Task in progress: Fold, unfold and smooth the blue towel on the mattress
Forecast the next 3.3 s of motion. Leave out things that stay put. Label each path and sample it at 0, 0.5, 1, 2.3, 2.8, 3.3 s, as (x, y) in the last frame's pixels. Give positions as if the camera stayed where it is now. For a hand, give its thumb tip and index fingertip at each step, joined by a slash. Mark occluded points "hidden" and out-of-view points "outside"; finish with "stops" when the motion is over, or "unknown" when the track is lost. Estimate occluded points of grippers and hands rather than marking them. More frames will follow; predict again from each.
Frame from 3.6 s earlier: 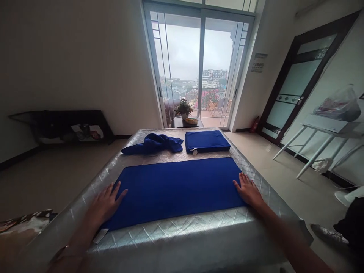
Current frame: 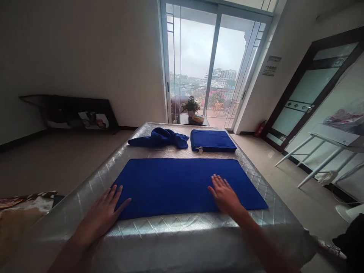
left hand: (125, 204)/(127, 192) (126, 203)/(121, 189) (131, 198)/(127, 186) (128, 190)/(126, 179) unknown
right hand: (209, 187)/(212, 178) (202, 188)/(206, 177) (236, 185)/(239, 176) (207, 178)/(208, 170) (200, 176)/(204, 168) (230, 175)/(234, 168)

